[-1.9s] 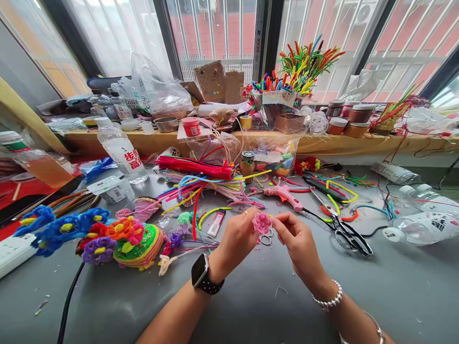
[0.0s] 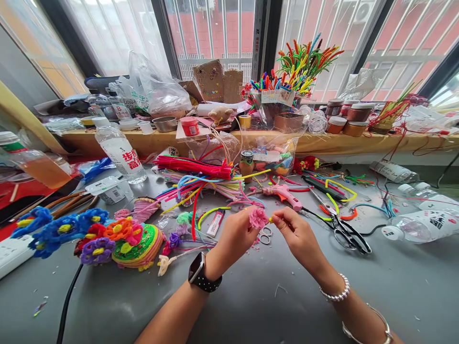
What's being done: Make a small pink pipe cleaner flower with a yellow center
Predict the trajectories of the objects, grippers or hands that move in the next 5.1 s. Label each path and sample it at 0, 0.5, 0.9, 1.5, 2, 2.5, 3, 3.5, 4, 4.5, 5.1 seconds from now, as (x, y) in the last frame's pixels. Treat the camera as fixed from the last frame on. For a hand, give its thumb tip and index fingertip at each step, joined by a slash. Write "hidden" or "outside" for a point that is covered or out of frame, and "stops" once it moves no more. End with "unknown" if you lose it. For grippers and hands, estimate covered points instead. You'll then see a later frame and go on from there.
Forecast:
pink pipe cleaner flower: (258, 218) (254, 215) (250, 213) (244, 203) (265, 212) (267, 213) (267, 213) (258, 210) (257, 212) stops
tiny yellow pipe cleaner piece: (270, 220) (267, 218) (267, 218) (275, 212) (272, 213) (272, 214) (272, 214) (270, 215) (267, 218) stops
left hand: (263, 222)/(265, 221) (268, 221)/(264, 218) (266, 218)/(265, 218) (251, 205)/(248, 208) (261, 216)/(263, 218) (264, 217)/(266, 220) (264, 218)/(266, 221) (268, 218)/(264, 221) (267, 218)/(257, 227) stops
right hand: (273, 217)/(270, 224) (274, 216)/(269, 223) (273, 218)/(269, 223) (279, 211)/(277, 215) (279, 217)/(274, 217) (279, 218)/(274, 217) (278, 217)/(274, 218) (276, 216)/(273, 218) (273, 220)/(269, 222) stops

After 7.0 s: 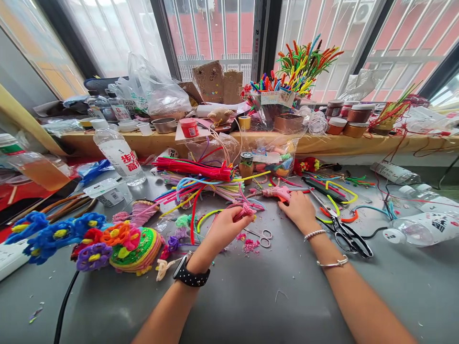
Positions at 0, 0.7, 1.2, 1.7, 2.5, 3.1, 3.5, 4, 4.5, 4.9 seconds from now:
pink pipe cleaner flower: (247, 210) (249, 212) (251, 212) (250, 211) (245, 204) (238, 184) (246, 186) (256, 189) (235, 196) (237, 201)
pink hot glue gun: (280, 194) (283, 190) (287, 186) (293, 180) (303, 173) (298, 176) (303, 174) (307, 170) (317, 166) (332, 169)
left hand: (254, 216)/(249, 224) (257, 217)/(250, 227) (258, 217)/(249, 227) (258, 217)/(251, 227) (253, 209)/(250, 218) (248, 186)/(248, 187) unknown
right hand: (281, 201)/(290, 197) (284, 197)/(292, 194) (289, 192)/(296, 191) (293, 188)/(299, 187) (301, 179)/(307, 180) (297, 183)/(301, 185) (301, 180)/(304, 183) (305, 177)/(308, 179) (315, 174)/(319, 175) (325, 181)/(332, 178)

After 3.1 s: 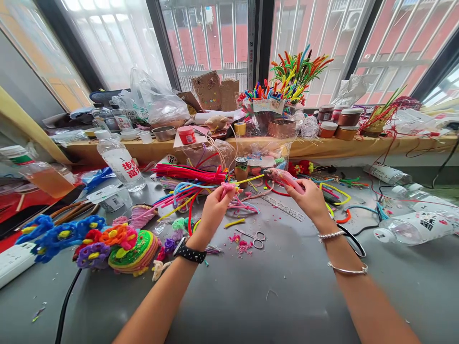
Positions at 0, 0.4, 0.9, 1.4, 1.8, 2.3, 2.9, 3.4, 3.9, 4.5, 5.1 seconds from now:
pink pipe cleaner flower: (228, 187) (237, 189) (247, 192) (226, 199) (228, 204) (231, 205) (242, 208) (243, 208) (239, 204) (253, 209) (253, 208)
pink hot glue gun: (286, 179) (290, 176) (294, 173) (302, 169) (316, 172) (303, 187) (303, 187) (302, 187) (298, 191) stops
right hand: (285, 186)/(291, 187) (289, 183)/(293, 185) (293, 180)/(297, 182) (302, 177)/(307, 178) (310, 183)/(319, 180) (300, 199)/(307, 193) (301, 200)/(307, 194) (300, 200)/(307, 193) (295, 202)/(303, 195) (293, 204)/(303, 196) (292, 206)/(305, 193)

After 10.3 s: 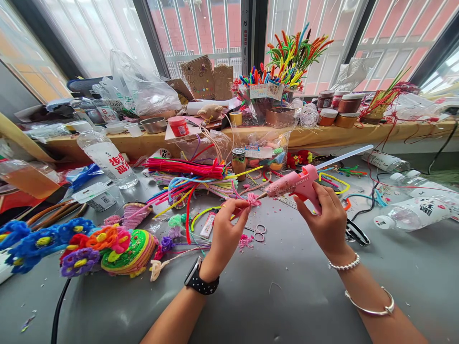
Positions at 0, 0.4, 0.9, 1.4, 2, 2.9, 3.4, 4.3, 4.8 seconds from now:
pink pipe cleaner flower: (253, 200) (253, 200) (254, 200) (254, 200) (250, 197) (170, 176) (180, 177) (180, 178) (186, 179)
pink hot glue gun: (296, 183) (298, 183) (296, 183) (295, 183) (295, 183) (301, 181) (308, 178) (304, 178) (299, 182)
left hand: (249, 209)/(250, 208) (250, 209)/(250, 208) (250, 210)/(251, 208) (249, 209)/(251, 207) (246, 207)/(246, 205) (177, 186)/(176, 185) (186, 185)/(187, 186) (187, 187)/(187, 188) (191, 188)/(192, 189)
right hand: (296, 198)/(309, 182) (296, 198)/(309, 182) (295, 198)/(308, 183) (294, 199)/(307, 183) (295, 199)/(308, 182) (297, 195)/(309, 186) (312, 196)/(307, 192) (307, 200)/(299, 191) (300, 201)/(299, 194)

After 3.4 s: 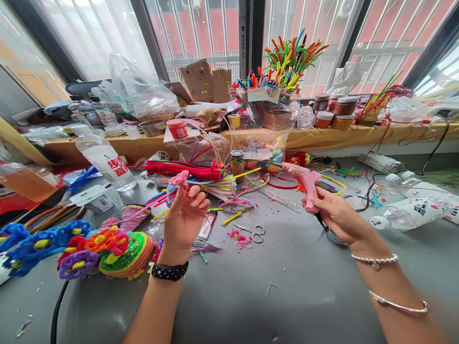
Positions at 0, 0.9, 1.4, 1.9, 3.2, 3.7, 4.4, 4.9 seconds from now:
pink pipe cleaner flower: (179, 180) (179, 180) (185, 181) (187, 181) (209, 187) (186, 182) (186, 182) (194, 184)
pink hot glue gun: (304, 180) (300, 180) (295, 184) (292, 192) (277, 196) stops
left hand: (185, 187)/(186, 188) (186, 189)/(186, 190) (190, 190)/(190, 191) (192, 191)/(193, 193) (211, 197)/(212, 201) (192, 190)/(190, 194) (192, 191)/(192, 193) (198, 191)/(200, 195)
right hand: (308, 197)/(303, 194) (303, 201)/(296, 192) (297, 202)/(296, 195) (295, 204)/(296, 194) (235, 214)/(239, 218) (299, 169)/(305, 178) (275, 206)/(270, 208) (244, 209)/(242, 212)

